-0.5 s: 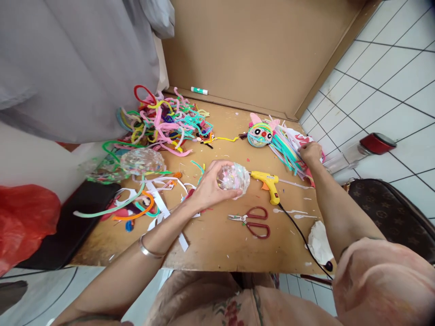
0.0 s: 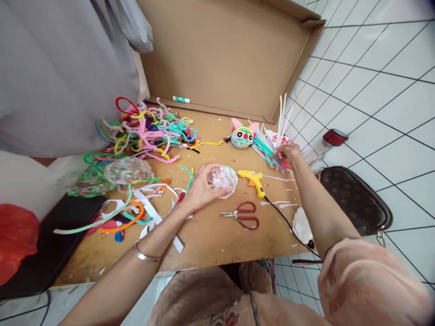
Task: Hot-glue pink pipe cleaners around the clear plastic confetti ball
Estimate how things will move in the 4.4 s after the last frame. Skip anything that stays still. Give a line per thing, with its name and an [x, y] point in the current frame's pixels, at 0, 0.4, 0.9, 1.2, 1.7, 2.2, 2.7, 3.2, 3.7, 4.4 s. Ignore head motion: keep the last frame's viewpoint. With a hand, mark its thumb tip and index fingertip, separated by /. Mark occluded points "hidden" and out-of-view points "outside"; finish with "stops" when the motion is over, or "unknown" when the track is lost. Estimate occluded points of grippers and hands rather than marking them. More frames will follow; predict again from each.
long pink pipe cleaner: [282, 129] [284, 127] [264, 143] [271, 148] [292, 165] [267, 221] [264, 228] [261, 229] [261, 229] [255, 234]
right hand: [278, 141]/[279, 142] [280, 148]/[284, 149] [267, 157]/[266, 154] unknown

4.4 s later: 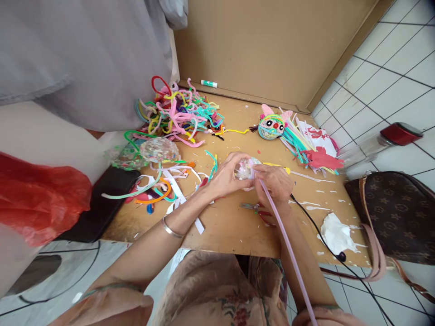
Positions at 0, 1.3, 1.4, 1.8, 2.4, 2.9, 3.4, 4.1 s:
long pink pipe cleaner: [284, 234] [280, 237] [279, 237] [281, 238] [278, 238] [283, 238] [295, 232] [277, 231]

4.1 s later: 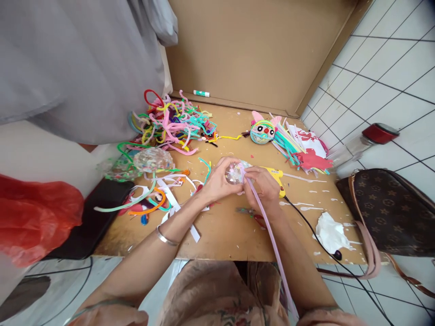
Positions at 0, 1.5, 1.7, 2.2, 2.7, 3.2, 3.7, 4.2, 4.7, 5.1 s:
yellow hot glue gun: [276, 177] [276, 177] [276, 177] [276, 177] [276, 177] [276, 177] [276, 177] [271, 173] [277, 164] [279, 160]
long pink pipe cleaner: [271, 233] [288, 226] [269, 228] [278, 231] [277, 232] [282, 235] [285, 232] [289, 226] [292, 227] [283, 223]
right hand: [247, 181]/[242, 178] [250, 179]/[241, 172] [247, 178]/[239, 172] [245, 179]/[241, 173] [246, 178]/[241, 174] [248, 177]/[243, 172] [266, 173]/[260, 162] [264, 175]/[278, 178] [274, 171]/[286, 169] [276, 168]/[283, 166]

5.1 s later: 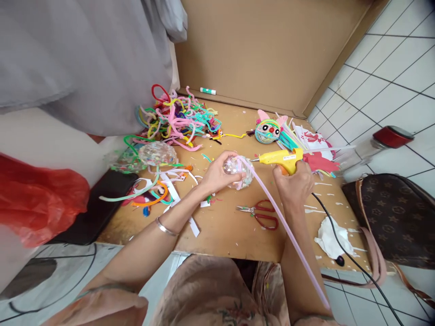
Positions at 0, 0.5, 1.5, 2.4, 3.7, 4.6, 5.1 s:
yellow hot glue gun: [283, 159] [277, 159] [277, 158] [278, 158] [278, 158] [274, 170] [276, 172]
long pink pipe cleaner: [285, 223] [287, 221] [294, 218] [292, 223] [294, 218] [290, 222] [286, 222]
right hand: [280, 167]/[287, 166] [275, 167]/[281, 166] [275, 168]/[279, 168] [275, 169]/[281, 171] [275, 169]/[283, 172] [267, 175]/[280, 178] [251, 175]/[246, 168]

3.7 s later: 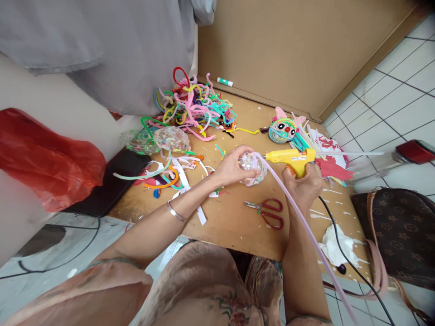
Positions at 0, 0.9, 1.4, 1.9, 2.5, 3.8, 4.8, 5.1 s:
yellow hot glue gun: [294, 159] [284, 172] [289, 173] [298, 175] stops
long pink pipe cleaner: [304, 221] [299, 224] [298, 223] [306, 225] [305, 231] [308, 229] [292, 226] [295, 228]
right hand: [289, 170]/[297, 174] [277, 175]/[289, 180] [266, 173]/[262, 164] [270, 170]/[262, 168] [266, 175]/[260, 174] [264, 174]/[258, 172] [259, 175]/[256, 171] [258, 175]/[256, 171]

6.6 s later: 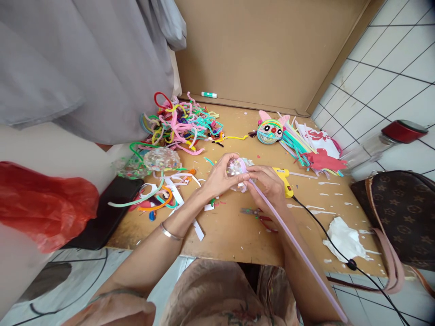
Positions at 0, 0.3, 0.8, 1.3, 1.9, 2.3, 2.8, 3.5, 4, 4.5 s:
left hand: [248, 175]/[238, 160] [245, 174]/[239, 162] [233, 164]/[237, 162] [234, 166]/[236, 163] [234, 167]/[234, 158] [235, 166]/[233, 157] [237, 165]/[235, 161] [243, 193]/[248, 161] [242, 189]/[248, 164] [246, 192]/[248, 160]

